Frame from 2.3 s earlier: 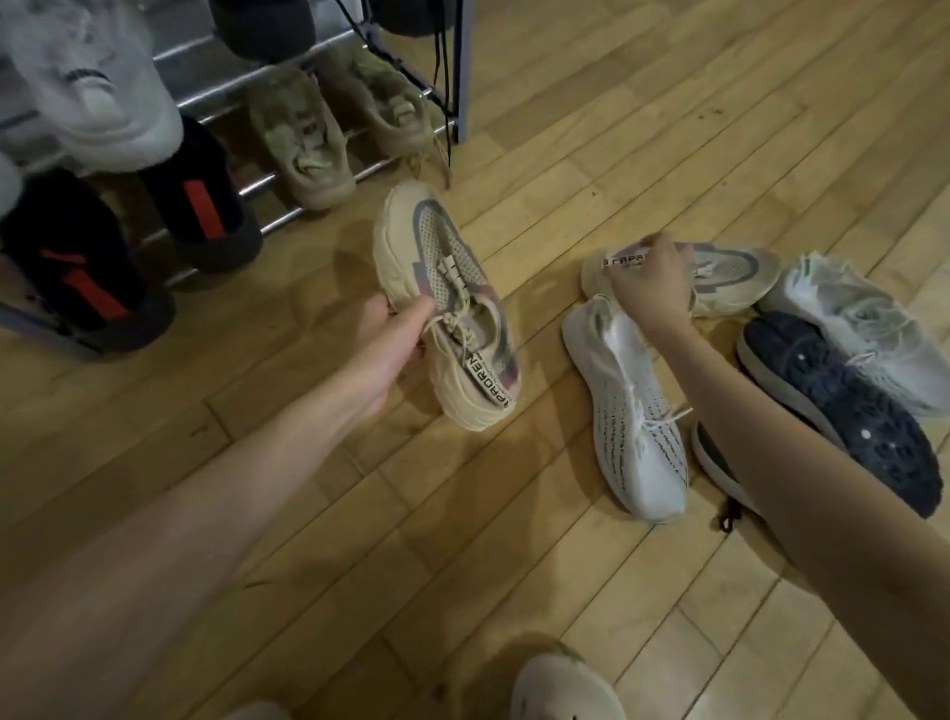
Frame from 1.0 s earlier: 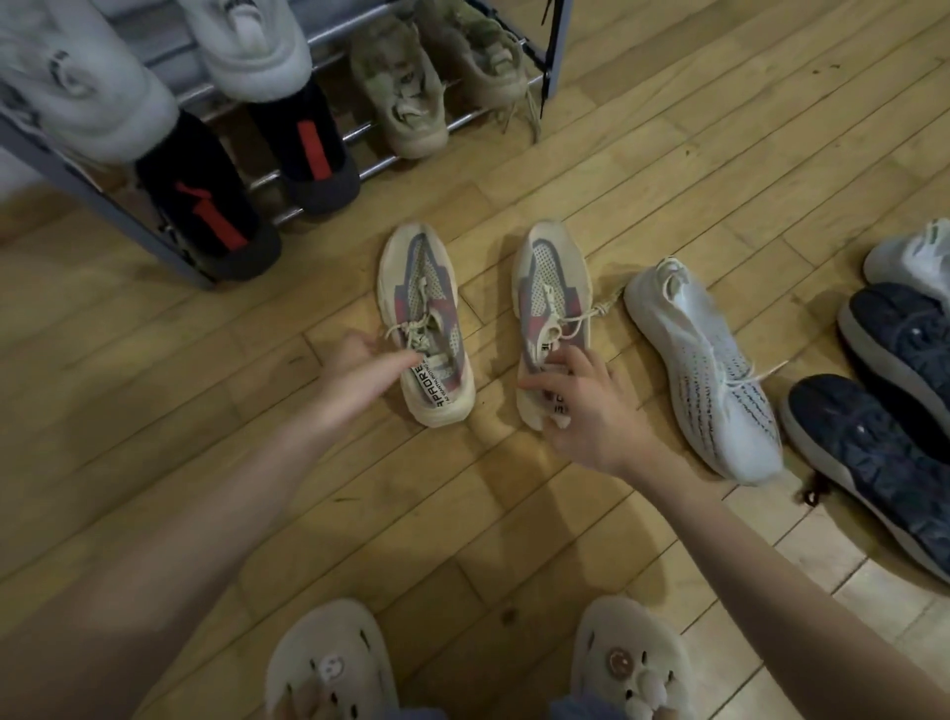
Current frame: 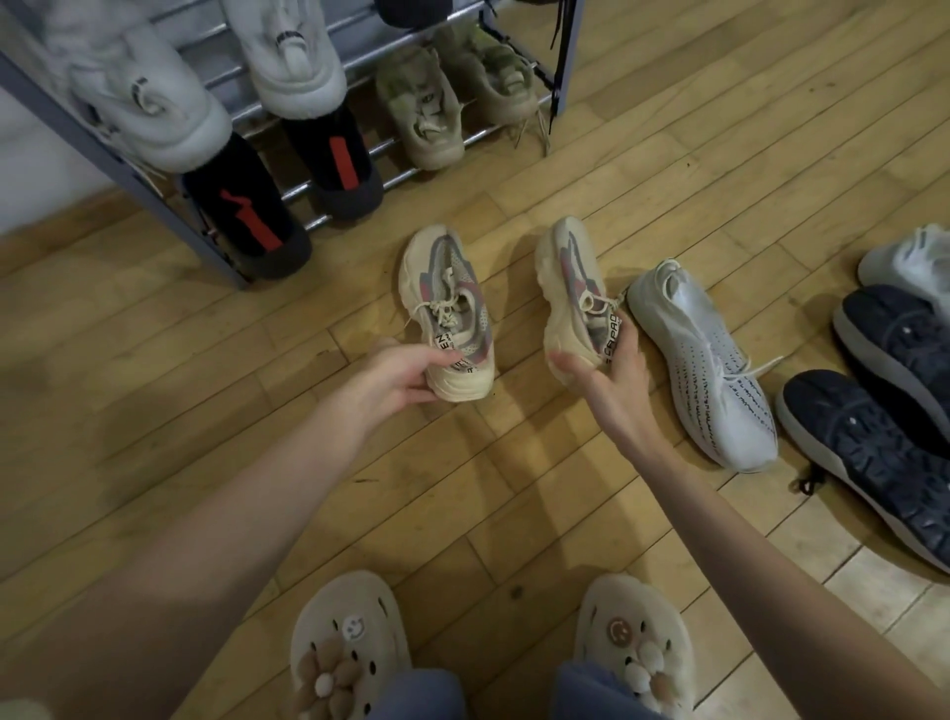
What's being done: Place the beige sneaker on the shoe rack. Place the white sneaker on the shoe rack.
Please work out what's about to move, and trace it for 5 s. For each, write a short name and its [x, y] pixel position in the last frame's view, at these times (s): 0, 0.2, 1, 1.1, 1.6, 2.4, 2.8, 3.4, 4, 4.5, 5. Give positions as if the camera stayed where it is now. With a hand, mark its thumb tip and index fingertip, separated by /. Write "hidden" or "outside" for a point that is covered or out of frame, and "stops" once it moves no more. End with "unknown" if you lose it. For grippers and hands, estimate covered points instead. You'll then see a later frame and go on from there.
beige sneaker with pink and grey panels: [445, 312] [445, 297] outside outside outside outside outside stops
beige sneaker with pink and grey panels: [579, 297] [583, 275] outside outside outside outside outside stops
white knit sneaker with green heel stripes: [702, 365] [702, 365] [702, 365] [702, 365] [702, 365] [702, 365] [702, 365] [688, 349] [694, 332] [741, 230] [713, 220]
white knit sneaker with green heel stripes: [908, 264] [908, 264] [908, 264] [908, 264] [908, 264] [908, 264] [908, 264] [908, 264] [908, 264] [908, 264] outside
left hand: [466, 362]/[444, 351] [451, 333]/[430, 325] outside outside outside outside [365, 152]/[378, 149] [588, 301]/[598, 304] [664, 290]/[606, 269] [665, 248]/[660, 244] [656, 238]/[656, 228]
right hand: [549, 349]/[609, 307] [561, 321]/[609, 276] outside outside outside outside [580, 215]/[579, 167] [666, 419]/[743, 356] [747, 418]/[777, 289] [847, 278]/[911, 201] [884, 248]/[914, 236]

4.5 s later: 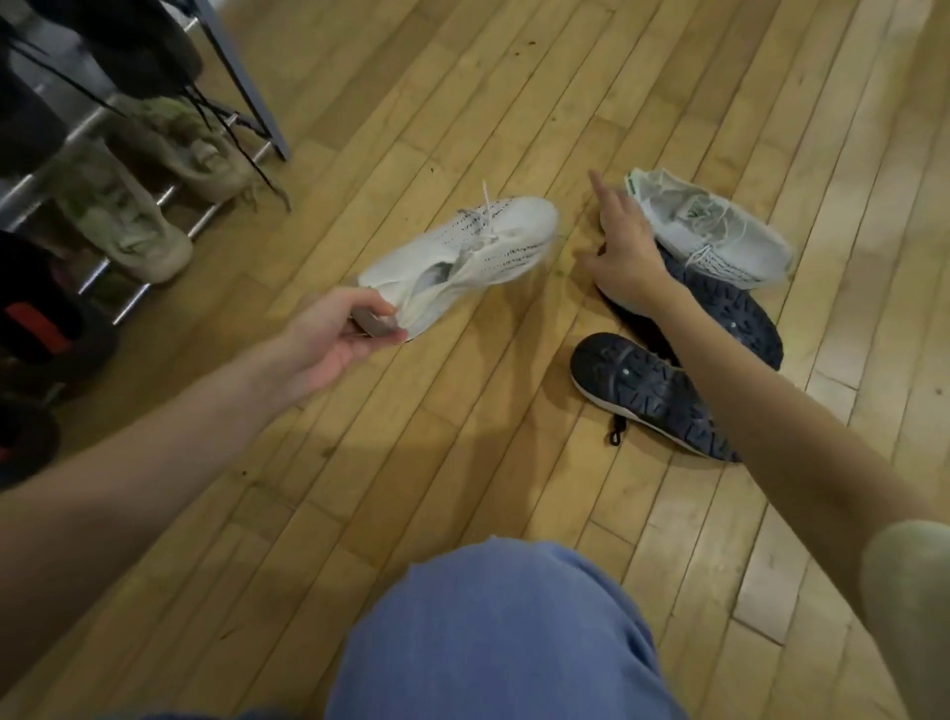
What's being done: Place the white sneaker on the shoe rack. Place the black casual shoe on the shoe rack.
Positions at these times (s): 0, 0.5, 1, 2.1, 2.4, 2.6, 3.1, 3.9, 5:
white knit sneaker with green heel stripes: [457, 264] [438, 250] [323, 308] [126, 274] hidden hidden hidden hidden hidden
white knit sneaker with green heel stripes: [710, 229] [706, 226] [512, 240] [339, 154] outside hidden hidden hidden hidden
black shoe with green stripes and white sole: [650, 393] [650, 393] [650, 393] [650, 393] [650, 393] [650, 393] hidden hidden [682, 404]
left hand: [392, 314]/[392, 306] [391, 296]/[386, 287] [295, 375]/[293, 365] [118, 359]/[152, 334] outside unknown
right hand: [577, 254]/[595, 173] [608, 202]/[626, 182] [474, 318]/[485, 306] [349, 273]/[397, 193] [66, 77]/outside outside unknown

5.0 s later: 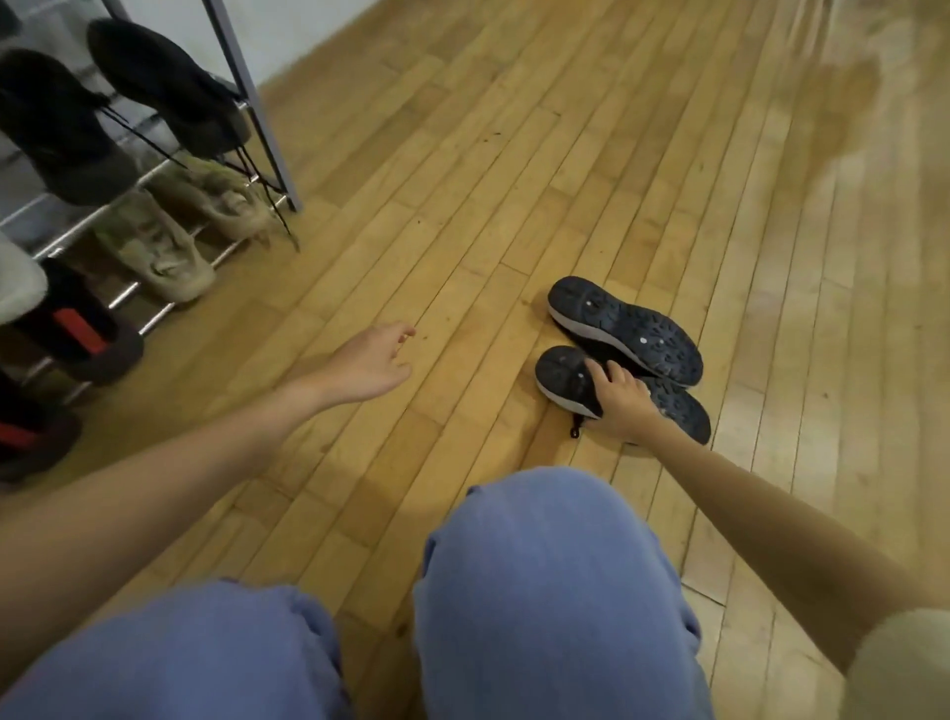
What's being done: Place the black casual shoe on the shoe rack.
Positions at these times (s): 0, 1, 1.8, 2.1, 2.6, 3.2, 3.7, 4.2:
black shoe with green stripes and white sole: [623, 395] [427, 397] [403, 402] [381, 374] [222, 301] outside outside hidden
black shoe with green stripes and white sole: [625, 330] [625, 330] [622, 332] [613, 328] [377, 268] outside hidden hidden
left hand: [409, 364]/[412, 329] [338, 404]/[346, 393] [385, 426]/[394, 431] [361, 405]/[372, 405] [190, 357]/[213, 360] outside unknown
right hand: [581, 425]/[589, 361] [483, 420]/[495, 401] [562, 340]/[570, 286] [555, 333]/[554, 280] [379, 294]/[385, 201] outside unknown

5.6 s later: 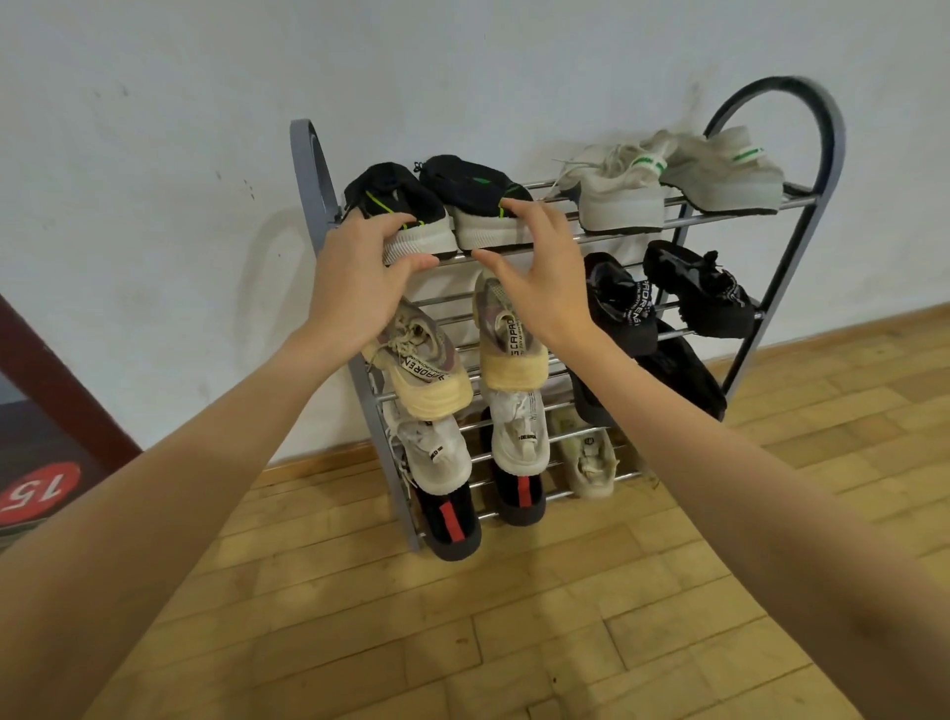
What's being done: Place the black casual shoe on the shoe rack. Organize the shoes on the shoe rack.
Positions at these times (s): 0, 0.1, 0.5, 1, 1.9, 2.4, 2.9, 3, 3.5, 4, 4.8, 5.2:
beige sneaker with pink and grey panels: [419, 361] [419, 361] [407, 339] stops
beige sneaker with pink and grey panels: [509, 334] [509, 334] [508, 327] [505, 326] [467, 327] stops
white sneaker with lettered heel tab: [518, 430] [518, 430] [518, 430] [518, 430] [512, 418] [506, 405] [478, 410] [479, 412] [491, 422] stops
black sneaker with red heel stripe: [448, 518] [448, 518] [448, 518] [448, 518] [448, 518] [448, 518] [448, 518] [448, 518] [448, 512] [441, 500] [442, 500] [449, 503]
left hand: [438, 249]/[417, 209] [436, 249]/[415, 206] [472, 412]/[438, 360] [431, 396]/[432, 368] [440, 471]/[435, 445] [445, 493]/[443, 457] [446, 488]/[445, 455] [446, 488]/[444, 450] [473, 554]/[423, 530] [473, 532]/[436, 521] [489, 550]/[472, 530] [594, 523]/[581, 473]
right hand: [477, 250]/[505, 206] [484, 242]/[506, 201] [506, 392]/[511, 333] [490, 386]/[506, 331] [526, 457]/[528, 433] [502, 457]/[512, 419] [485, 472]/[488, 417] [500, 467]/[505, 417] [507, 525]/[546, 480] [501, 507]/[535, 476] [575, 518]/[581, 501] [644, 491]/[672, 451]

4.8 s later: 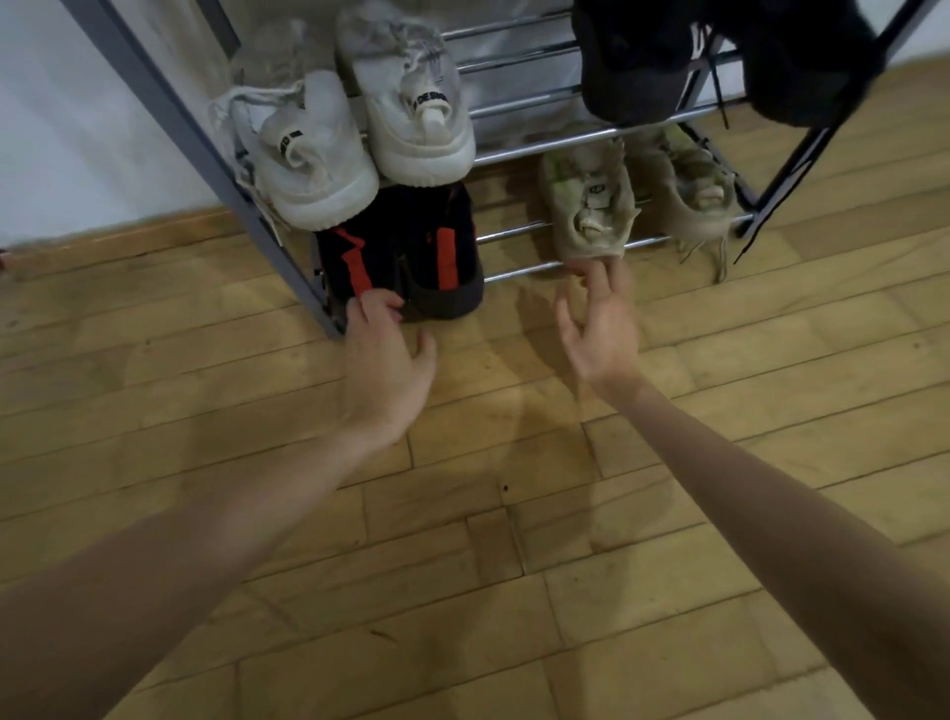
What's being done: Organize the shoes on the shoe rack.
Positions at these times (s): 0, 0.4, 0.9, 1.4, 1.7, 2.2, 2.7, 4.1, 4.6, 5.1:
small beige sneaker with green accents: [588, 197] [588, 197] [622, 190] [655, 184] stops
small beige sneaker with green accents: [687, 181] [687, 181] [716, 175] [732, 174] [740, 182] stops
plain black shoe with grey sole: [634, 56] [634, 56] [634, 56] [634, 56] [634, 56] [634, 56] [651, 31] outside stops
plain black shoe with grey sole: [802, 56] [802, 56] [802, 56] [802, 56] [802, 56] [802, 56] [803, 16] outside stops
left hand: [424, 330]/[399, 302] [590, 301]/[580, 227] [634, 258]/[623, 217] [651, 263]/[672, 202] [632, 246]/[651, 213] [646, 136]/[650, 17] [674, 99]/[657, 56] outside outside outside
right hand: [561, 290]/[575, 267] [672, 259]/[733, 196] [708, 229]/[757, 187] [704, 272]/[758, 205] [702, 313]/[703, 318] [805, 118]/[909, 33] [829, 107]/[888, 59] outside outside outside

